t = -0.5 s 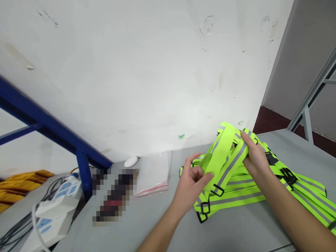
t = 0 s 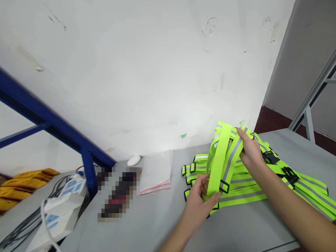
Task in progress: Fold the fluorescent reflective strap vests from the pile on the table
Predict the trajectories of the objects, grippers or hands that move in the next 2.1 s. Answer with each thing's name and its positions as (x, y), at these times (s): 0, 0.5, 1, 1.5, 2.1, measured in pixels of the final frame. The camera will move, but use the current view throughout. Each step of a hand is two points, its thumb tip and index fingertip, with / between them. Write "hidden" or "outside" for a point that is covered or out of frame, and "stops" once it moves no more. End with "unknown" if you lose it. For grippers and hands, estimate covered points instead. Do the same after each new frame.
fluorescent yellow reflective strap vest: (223, 160) (233, 160) (230, 164) (226, 162) (227, 163)
left hand: (219, 191)/(214, 181) (221, 205)/(218, 195) (222, 203)/(217, 212) (215, 201)/(208, 199) (204, 195)/(204, 205)
right hand: (238, 130)/(238, 129) (250, 131)/(248, 131) (246, 134)/(247, 134) (246, 135)/(247, 136) (245, 136)/(246, 136)

